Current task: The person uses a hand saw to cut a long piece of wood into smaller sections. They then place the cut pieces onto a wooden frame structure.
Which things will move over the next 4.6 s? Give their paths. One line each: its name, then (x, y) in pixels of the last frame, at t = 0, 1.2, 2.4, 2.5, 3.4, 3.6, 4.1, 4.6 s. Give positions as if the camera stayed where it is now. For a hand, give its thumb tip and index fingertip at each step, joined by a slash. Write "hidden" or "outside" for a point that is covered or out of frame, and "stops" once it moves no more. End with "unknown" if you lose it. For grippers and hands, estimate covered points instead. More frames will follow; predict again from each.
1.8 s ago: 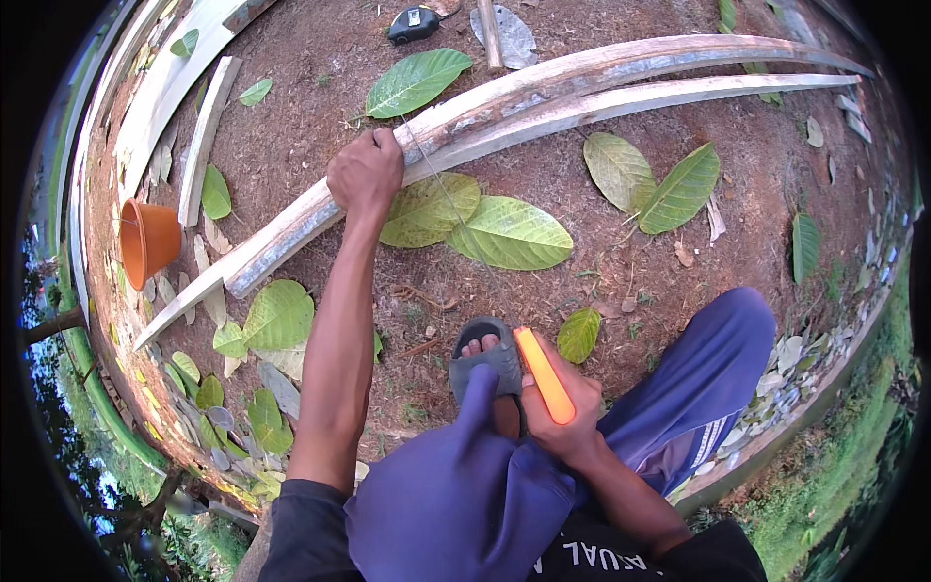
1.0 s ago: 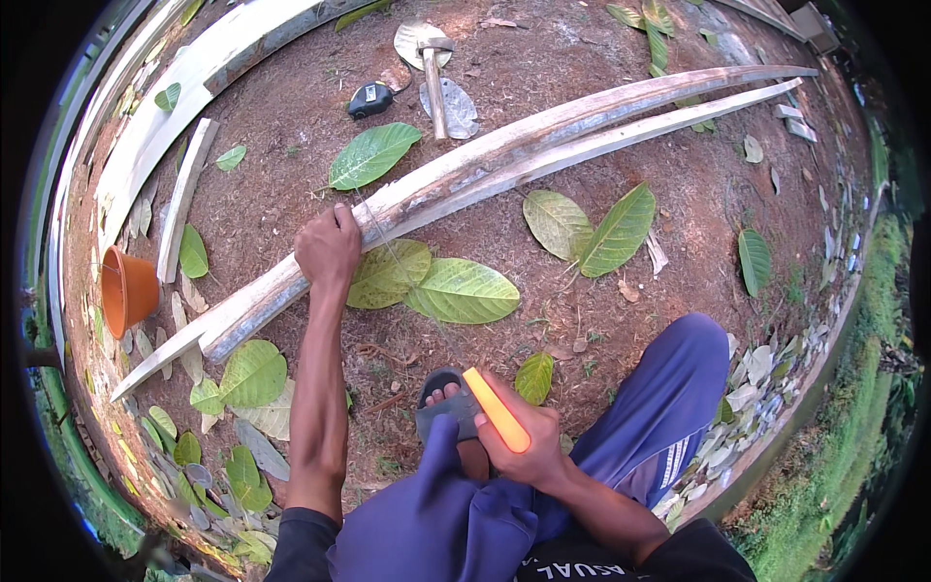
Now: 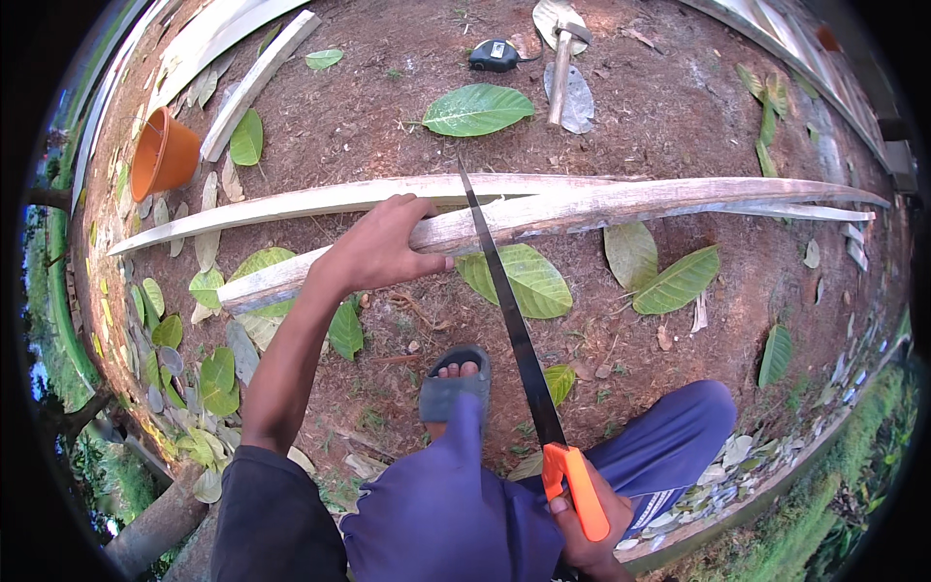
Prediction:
hand saw with orange handle: (528, 364) (517, 373) (498, 325) (505, 384) (507, 373) (497, 286) (496, 260) (486, 246)
long weathered wooden beam: (570, 208) (574, 242) (572, 221) (568, 226) (571, 214) (581, 221) (582, 215) (581, 210)
left hand: (447, 261)/(422, 220) (441, 302)/(421, 271) (437, 281)/(418, 245) (435, 285)/(416, 249) (436, 276)/(414, 236) (447, 275)/(425, 237) (449, 268)/(427, 229) (445, 264)/(426, 223)
right hand: (552, 499)/(570, 451) (539, 489)/(558, 449) (500, 403)/(521, 356) (518, 487)/(534, 447) (518, 473)/(535, 435) (496, 364)/(515, 315) (495, 332)/(512, 287) (482, 324)/(504, 277)

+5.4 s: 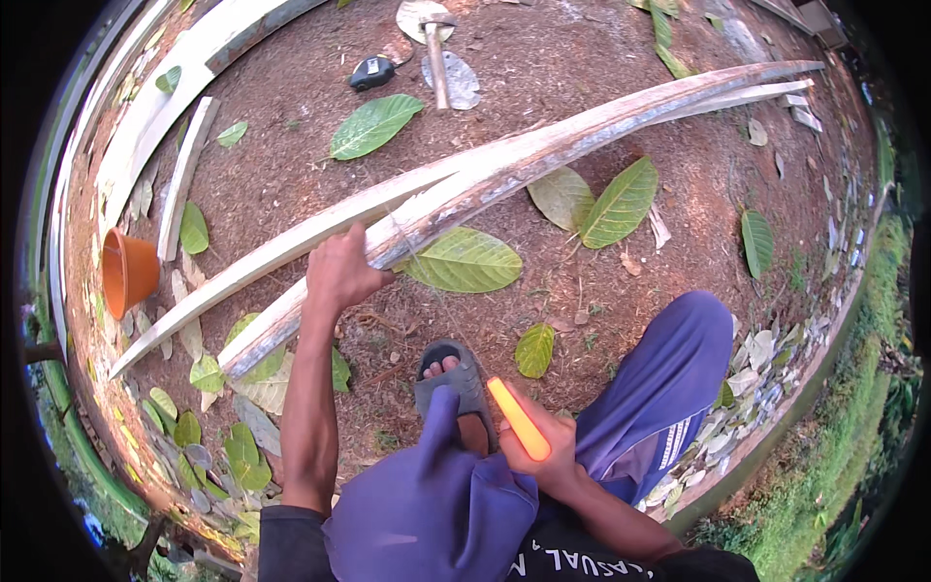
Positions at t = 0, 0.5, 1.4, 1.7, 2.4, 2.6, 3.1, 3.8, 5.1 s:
hand saw with orange handle: (463, 335) (456, 315) (461, 330) (451, 311) (436, 277) (435, 282) (440, 287) (453, 313) (483, 356)
right hand: (506, 427)/(509, 380) (497, 400)/(496, 354) (503, 418)/(503, 375) (490, 389)/(489, 344) (462, 347)/(464, 297) (468, 361)/(469, 312) (470, 361)/(472, 313) (494, 395)/(493, 348) (528, 434)/(526, 391)

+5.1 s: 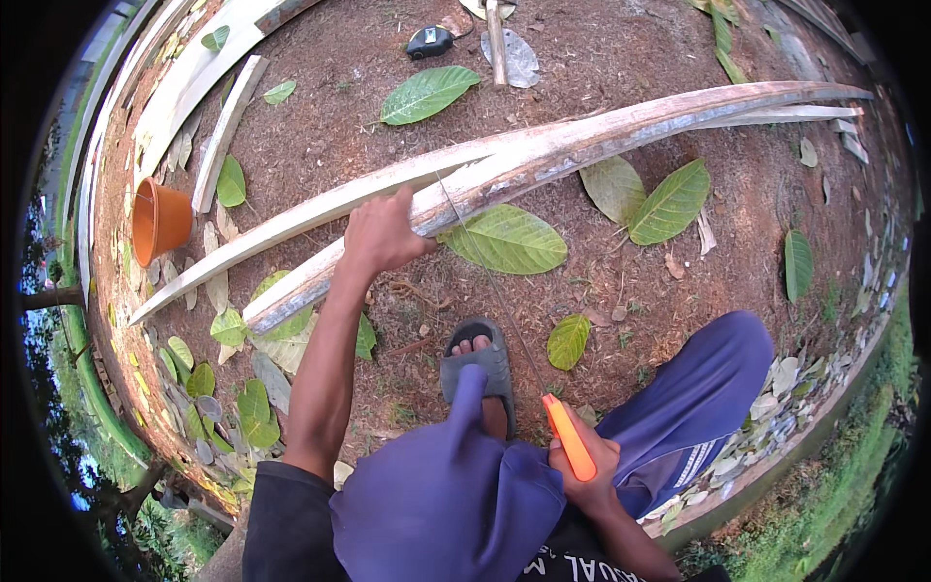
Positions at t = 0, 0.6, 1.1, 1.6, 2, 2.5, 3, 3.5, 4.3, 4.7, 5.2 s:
hand saw with orange handle: (518, 338) (479, 240) (469, 209) (467, 206) (495, 270) (489, 243) (476, 215) (468, 216) (507, 321) (526, 348) (517, 340)
long weathered wooden beam: (544, 156) (551, 154) (552, 156) (548, 156) (546, 154) (552, 155) (554, 149) (544, 146) (528, 144) (533, 143) (525, 144)
left hand: (425, 242)/(403, 209) (426, 237)/(405, 204) (432, 235)/(409, 202) (431, 235)/(407, 203) (428, 234)/(405, 203) (427, 238)/(405, 207) (429, 229)/(404, 201) (420, 226)/(399, 202) (409, 225)/(389, 206) (412, 222)/(393, 202) (406, 229)/(388, 210)
right hand: (551, 425)/(557, 380) (497, 316)/(503, 269) (483, 274)/(490, 228) (477, 267)/(486, 220) (517, 354)/(527, 303) (509, 319)/(515, 272) (492, 281)/(503, 234) (481, 290)/(490, 242) (541, 423)/(546, 376) (562, 443)/(566, 401) (555, 442)/(563, 395)

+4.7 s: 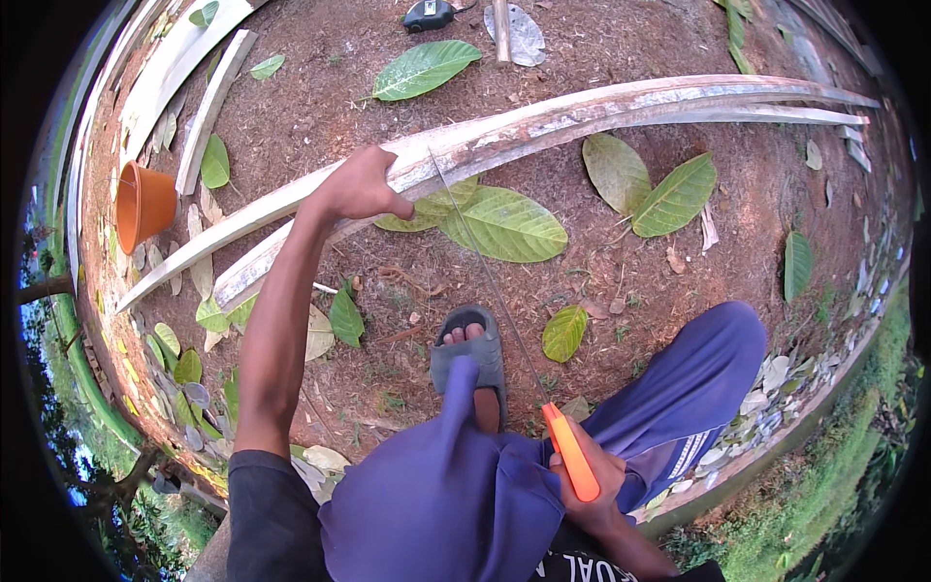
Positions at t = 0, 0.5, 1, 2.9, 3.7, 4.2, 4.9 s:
hand saw with orange handle: (521, 343) (512, 335) (508, 323) (506, 277) (513, 306) (502, 283) (475, 224)
right hand: (556, 443)/(562, 400) (550, 442)/(559, 394) (542, 430)/(552, 383) (551, 403)/(561, 358) (548, 433)/(559, 386) (544, 393)/(552, 345) (496, 306)/(503, 252)

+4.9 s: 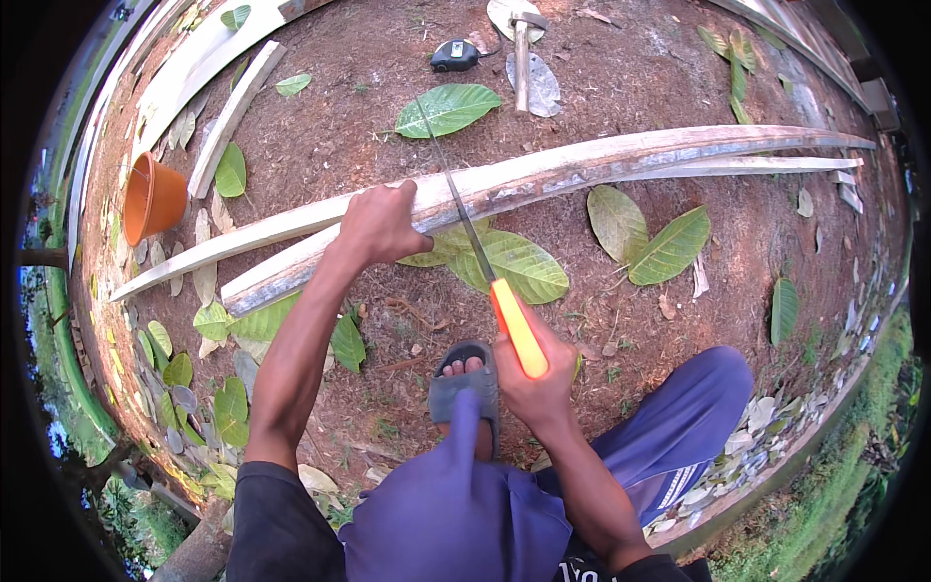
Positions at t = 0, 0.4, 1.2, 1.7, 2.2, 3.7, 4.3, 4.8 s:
hand saw with orange handle: (487, 268) (513, 341) (500, 310) (501, 333) (508, 353) (508, 356) (485, 249) (474, 233)
long weathered wooden beam: (547, 172) (549, 187) (553, 199) (546, 196) (544, 200) (549, 195) (564, 194) (563, 196)
left hand: (421, 245)/(402, 213) (424, 262)/(404, 231) (432, 276)/(409, 241) (426, 269)/(401, 238) (426, 270)/(400, 239) (429, 278)/(404, 245) (436, 267)/(412, 236) (436, 268)/(412, 235)
right hand: (501, 345)/(511, 295) (547, 456)/(557, 410) (519, 389)/(527, 340) (523, 417)/(532, 371) (532, 444)/(542, 402) (528, 437)/(537, 394) (505, 330)/(509, 290) (490, 309)/(498, 263)

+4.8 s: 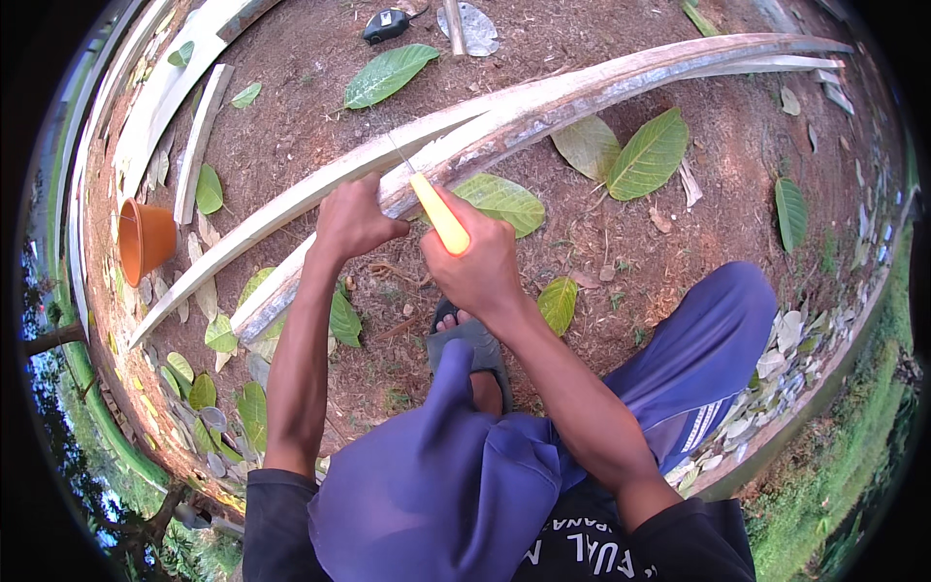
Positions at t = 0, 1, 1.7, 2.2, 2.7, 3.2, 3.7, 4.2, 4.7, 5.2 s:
hand saw with orange handle: (415, 175) (442, 228) (456, 240) (441, 211) (436, 205) (421, 181) (414, 178) (427, 194) (441, 220) (453, 244)
right hand: (449, 246)/(447, 198) (479, 305)/(478, 254) (497, 323)/(494, 274) (484, 309)/(483, 256) (481, 289)/(476, 242) (461, 271)/(459, 221) (457, 257)/(455, 206) (472, 282)/(469, 230) (479, 305)/(477, 251) (493, 327)/(494, 273)

